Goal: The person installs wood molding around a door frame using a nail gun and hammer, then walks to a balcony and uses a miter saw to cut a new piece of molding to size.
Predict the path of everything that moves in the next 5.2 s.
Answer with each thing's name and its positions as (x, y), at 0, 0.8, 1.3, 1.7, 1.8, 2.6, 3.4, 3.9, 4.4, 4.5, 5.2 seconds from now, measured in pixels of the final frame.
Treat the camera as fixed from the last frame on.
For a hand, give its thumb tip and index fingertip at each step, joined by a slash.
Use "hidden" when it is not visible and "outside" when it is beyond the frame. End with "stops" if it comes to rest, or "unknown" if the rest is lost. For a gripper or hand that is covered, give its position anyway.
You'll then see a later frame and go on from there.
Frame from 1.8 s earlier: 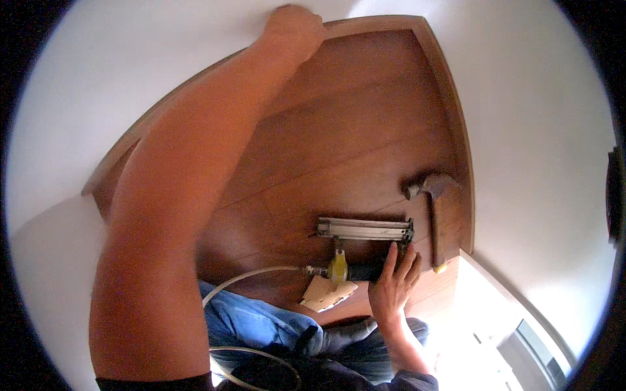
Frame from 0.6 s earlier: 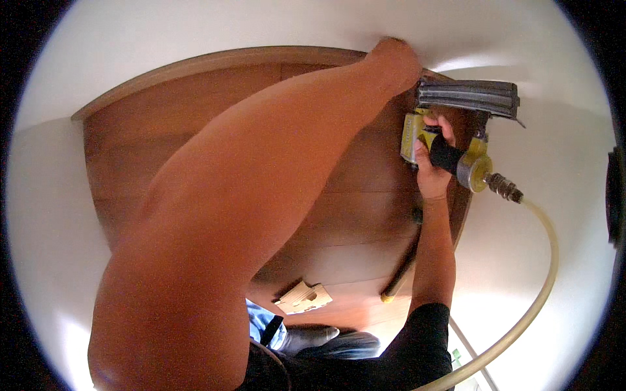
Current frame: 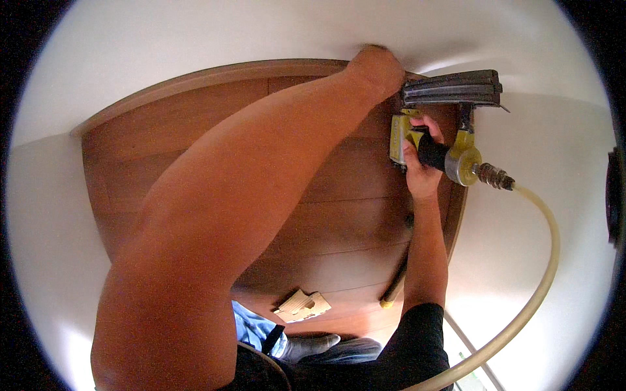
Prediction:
yellow and black pneumatic nail gun: (442, 129) (442, 130) (442, 130) (432, 145) (449, 149) (442, 150) (231, 145) (223, 128) (234, 126) (236, 127) (238, 133)
left hand: (387, 78)/(381, 78) (387, 80)/(379, 77) (387, 80)/(378, 77) (386, 73)/(379, 75) (409, 94)/(399, 87) (132, 96)/(145, 98) (139, 90)/(156, 95) (145, 87)/(159, 98) (203, 101)/(203, 79) (198, 102)/(201, 80) (197, 94)/(194, 70)
right hand: (406, 140)/(423, 118) (404, 140)/(427, 116) (405, 139)/(426, 117) (399, 153)/(425, 128) (417, 156)/(444, 134) (410, 155)/(430, 131) (205, 166)/(213, 131) (194, 155)/(204, 128) (204, 146)/(218, 118) (203, 145)/(214, 118) (206, 152)/(212, 115)

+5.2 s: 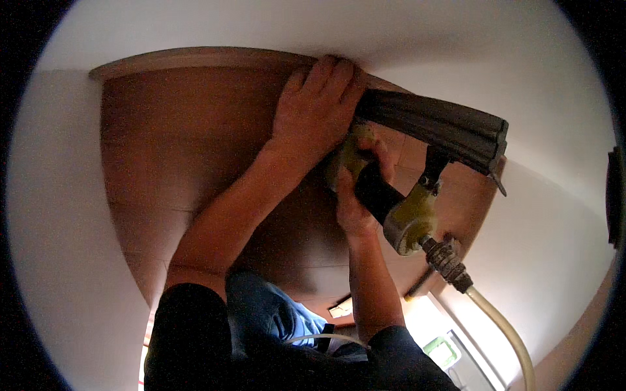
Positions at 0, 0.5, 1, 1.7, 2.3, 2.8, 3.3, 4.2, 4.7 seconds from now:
yellow and black pneumatic nail gun: (403, 166) (413, 164) (410, 163) (409, 156) (435, 266) (411, 261) (399, 258) (389, 241) (403, 239)
left hand: (347, 99)/(355, 71) (355, 89)/(365, 65) (356, 87)/(368, 62) (356, 79)/(369, 57) (367, 95)/(379, 86) (341, 82)/(351, 81) (326, 71)/(335, 72) (301, 28)/(296, 10) (380, 245)/(407, 237)
right hand: (342, 165)/(373, 135) (352, 160)/(384, 132) (350, 156)/(374, 128) (351, 153)/(385, 121) (415, 268)/(435, 258) (404, 275)/(414, 264) (398, 279)/(410, 265) (378, 285)/(399, 281) (386, 281)/(405, 274)

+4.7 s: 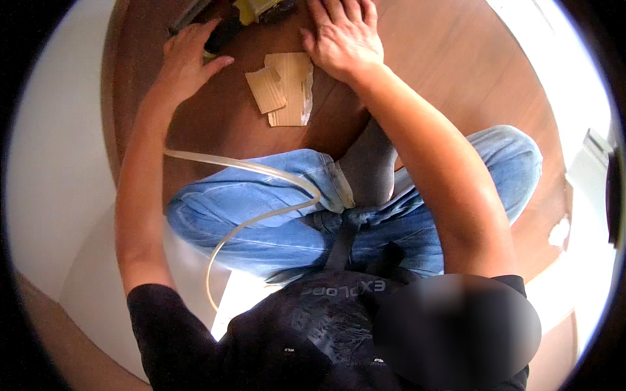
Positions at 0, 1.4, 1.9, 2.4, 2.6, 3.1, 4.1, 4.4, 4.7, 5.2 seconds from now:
yellow and black pneumatic nail gun: (223, 22) (551, 62) (550, 60) (544, 105) stops
left hand: (222, 52)/(214, 21) (197, 281)/(176, 268) (174, 300)/(144, 281) (570, 89)/(559, 77) unknown
right hand: (301, 33)/outside (541, 69)/(547, 63) (536, 64)/(545, 62) (497, 185)/(510, 184) (500, 190)/(514, 186) (512, 198)/(524, 196) unknown

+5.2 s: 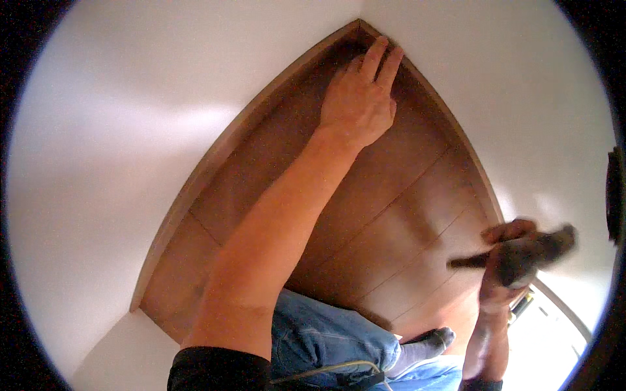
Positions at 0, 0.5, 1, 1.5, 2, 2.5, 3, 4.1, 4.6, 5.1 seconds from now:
claw hammer with wooden handle: (514, 254) (537, 89) (524, 86) (450, 268) (444, 262) (439, 256) (438, 270) stops
left hand: (386, 96)/(394, 52) (388, 95)/(392, 51) (387, 96)/(390, 51) (384, 98)/(386, 53) (378, 95)/(386, 51) (380, 97)/(384, 53) (387, 97)/(389, 53) (385, 103)/(405, 73) (363, 79)/(364, 49) (396, 135)/(391, 99)
right hand: (505, 247)/(516, 225) (532, 44)/(528, 49) (506, 24)/(504, 22) (433, 262)/(448, 242) (433, 256)/(446, 250) (432, 258)/(448, 243) (470, 218)/(470, 209) (459, 210)/(456, 193) (457, 206)/(454, 191) (455, 207)/(453, 192)

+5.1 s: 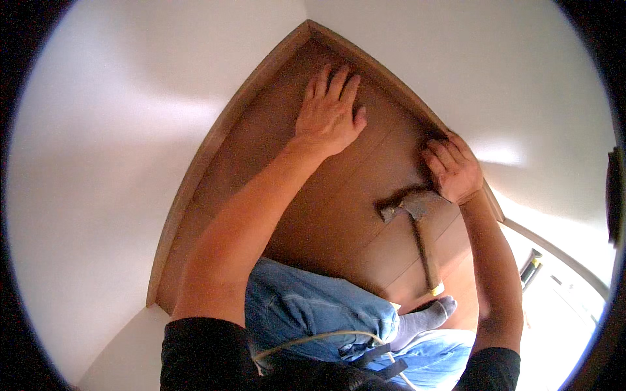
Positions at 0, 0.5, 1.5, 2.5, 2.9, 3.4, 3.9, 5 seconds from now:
left hand: (362, 105)/(353, 74) (357, 106)/(351, 75) (334, 102)/(331, 73) (360, 97)/(348, 65) (347, 67)/(338, 29) (357, 73)/(342, 30) (357, 68)/(342, 27) (337, 72)/(324, 32)
right hand: (433, 167)/(429, 152) (431, 166)/(425, 150) (420, 161)/(416, 150) (436, 161)/(431, 146) (439, 163)/(434, 145) (443, 156)/(433, 143) (433, 230)/(446, 213) (412, 236)/(429, 218)

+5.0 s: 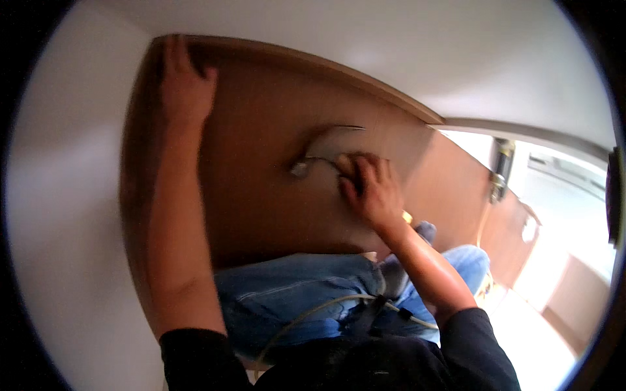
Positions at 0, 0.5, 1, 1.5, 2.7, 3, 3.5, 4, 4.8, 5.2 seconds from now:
left hand: (208, 62)/(180, 33) (217, 60)/(187, 32) (218, 58)/(189, 30) (211, 57)/(183, 30) (211, 56)/(183, 29) (216, 63)/(188, 33) (220, 64)/(195, 28) (214, 50)/(196, 21) (198, 57)/(176, 27) (211, 49)/(186, 24)
right hand: (350, 182)/(359, 158) (354, 179)/(363, 156) (354, 179)/(364, 157) (350, 180)/(360, 159) (434, 144)/(436, 117) (437, 145)/(436, 119) (437, 141)/(442, 114) (442, 146)/(446, 114) (435, 144)/(446, 116) (426, 147)/(440, 116)

